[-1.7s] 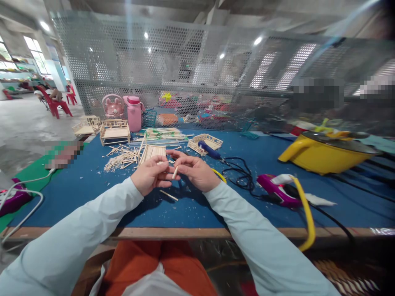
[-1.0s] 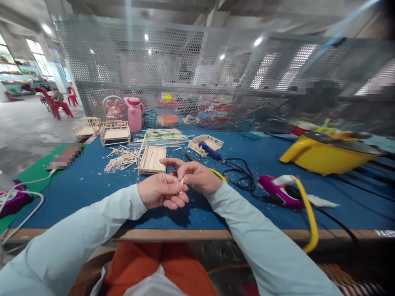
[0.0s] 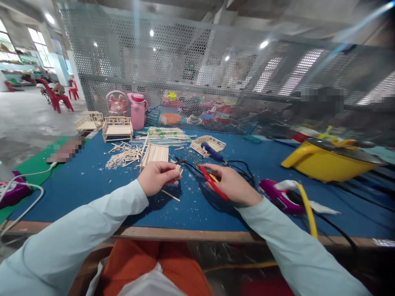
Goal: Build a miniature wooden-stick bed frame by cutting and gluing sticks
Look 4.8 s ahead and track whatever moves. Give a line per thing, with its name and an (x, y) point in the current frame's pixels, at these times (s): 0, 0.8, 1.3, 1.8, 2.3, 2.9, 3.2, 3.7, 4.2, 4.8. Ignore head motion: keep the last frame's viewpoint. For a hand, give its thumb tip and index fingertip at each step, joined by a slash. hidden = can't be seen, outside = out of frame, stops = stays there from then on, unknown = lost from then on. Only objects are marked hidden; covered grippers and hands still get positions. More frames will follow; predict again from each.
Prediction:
red and yellow handled scissors: (205, 173) (196, 175) (196, 177) (198, 175) (195, 172) (195, 173) (194, 175) (197, 177) (216, 172) (220, 173)
left hand: (186, 172)/(180, 174) (178, 173)/(183, 170) (177, 173)/(182, 173) (180, 169)/(182, 172) (181, 177)/(183, 172) (182, 176)/(186, 176) (182, 177)/(185, 176) (186, 173)/(182, 175) (186, 174)/(180, 175) (174, 194)/(175, 197)
right hand: (206, 183)/(200, 167) (185, 196)/(188, 169) (185, 197)/(186, 172) (186, 187)/(189, 172) (187, 196)/(189, 168) (187, 201)/(187, 167) (186, 203)/(186, 171) (187, 185)/(189, 176) (216, 177)/(213, 170) (177, 182)/(175, 180)

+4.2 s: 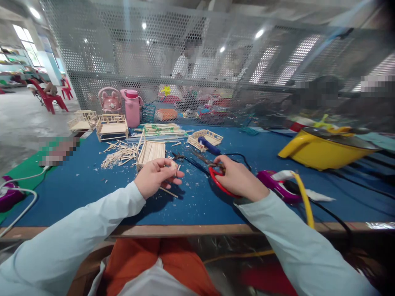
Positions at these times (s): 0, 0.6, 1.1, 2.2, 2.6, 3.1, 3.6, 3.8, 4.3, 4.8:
short wooden stick: (177, 168) (177, 168) (178, 168) (173, 174) (164, 164) (163, 165) (163, 163) (169, 159) (172, 181) (178, 157)
left hand: (183, 170)/(177, 171) (171, 191)/(172, 193) (174, 194)/(175, 199) (167, 186)/(168, 187) (160, 172)/(162, 168) (160, 169)/(163, 167) (164, 166)/(162, 170) (158, 170)/(156, 168) (144, 168)/(136, 159) (145, 172)/(142, 175)
right hand: (213, 171)/(210, 164) (175, 179)/(172, 177) (177, 172)/(178, 174) (175, 167)/(175, 172) (165, 160)/(165, 165) (165, 160)/(165, 164) (164, 164)/(162, 165) (169, 160)/(170, 159) (169, 177)/(171, 174) (176, 156)/(181, 155)

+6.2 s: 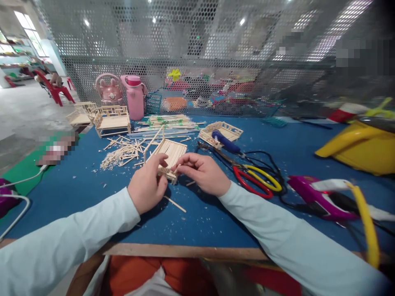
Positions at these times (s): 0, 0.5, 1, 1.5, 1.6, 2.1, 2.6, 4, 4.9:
short wooden stick: (175, 170) (173, 171) (172, 171) (174, 175) (173, 176) (173, 174) (173, 174) (150, 162) (175, 173)
left hand: (162, 175)/(169, 158) (167, 178)/(170, 160) (168, 175)/(173, 162) (170, 199)/(161, 209) (167, 188)/(163, 194) (147, 167)/(146, 147) (141, 169)/(138, 154) (150, 164)/(152, 160) (169, 175)/(175, 153)
right hand: (176, 167)/(177, 167) (175, 171)/(174, 172) (175, 174)/(172, 170) (174, 174)/(174, 164) (174, 174)/(175, 163) (174, 174)/(176, 163) (174, 174)/(174, 163) (151, 162)/(153, 163) (176, 172)/(176, 174)

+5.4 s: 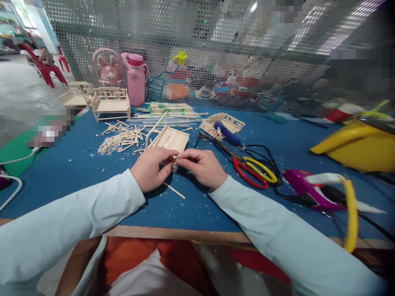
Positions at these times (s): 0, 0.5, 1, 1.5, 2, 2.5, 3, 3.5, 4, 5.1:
blue hot glue gun: (227, 133) (230, 127) (233, 122) (223, 139) (210, 147) (209, 147) (209, 148) (211, 146) (249, 117) (229, 134)
short wooden stick: (175, 158) (178, 160) hidden hidden hidden hidden hidden hidden (168, 163) (172, 157)
left hand: (172, 163)/(180, 157) (177, 159)/(179, 160) (181, 182)/(186, 182) (168, 170)/(170, 172) (166, 167)/(167, 170) (166, 167)/(167, 169) (166, 168)/(168, 170) (166, 167)/(168, 168) (166, 163)/(169, 163) (168, 154)/(173, 154)
right hand: (177, 161)/(175, 162) (207, 136)/(202, 133) (225, 128)/(226, 130) (241, 138)/(225, 153) (217, 150)/(215, 162) (216, 149)/(217, 160) (217, 151)/(219, 164) (217, 150)/(219, 162) (253, 115)/(245, 127) (191, 141)/(186, 141)

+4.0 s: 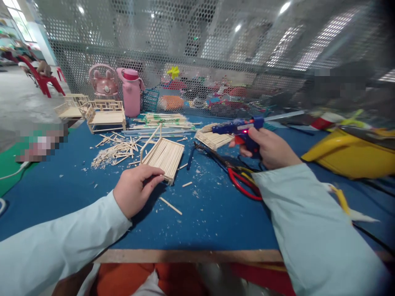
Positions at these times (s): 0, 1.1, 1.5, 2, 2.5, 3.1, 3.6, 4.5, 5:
blue hot glue gun: (239, 129) (223, 144) stops
short wooden stick: (164, 175) (167, 169) (169, 169) (173, 170) (175, 168) (173, 174) (172, 174) (171, 173) (164, 168)
left hand: (161, 176)/(165, 175) (163, 166)/(168, 165) (166, 167)/(170, 166) (168, 168)/(174, 164) unknown
right hand: (244, 127)/(237, 138) (186, 153)/(181, 152) (181, 158)/(175, 159) (173, 172)/(167, 168) (185, 170)/(174, 163) (174, 171)/(172, 173) (174, 170)/(172, 174) (173, 174)/(171, 172) (180, 169)/(173, 166)

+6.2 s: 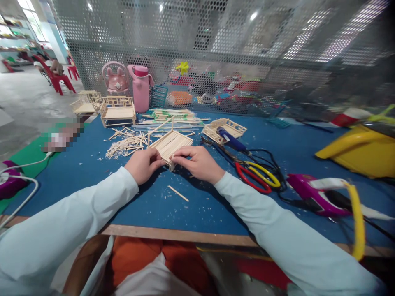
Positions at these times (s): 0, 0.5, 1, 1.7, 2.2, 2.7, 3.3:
left hand: (164, 162)/(158, 163) (164, 162)/(159, 164) (164, 162)/(158, 164) (157, 158)/(173, 151) (159, 161)/(175, 155) (159, 160)/(175, 157) (157, 161)/(174, 150)
right hand: (172, 158)/(171, 163) (173, 159)/(171, 162) (172, 159)/(171, 164) (172, 159)/(168, 163) (171, 159)/(167, 162) (172, 159)/(166, 161) (183, 161)/(171, 153)

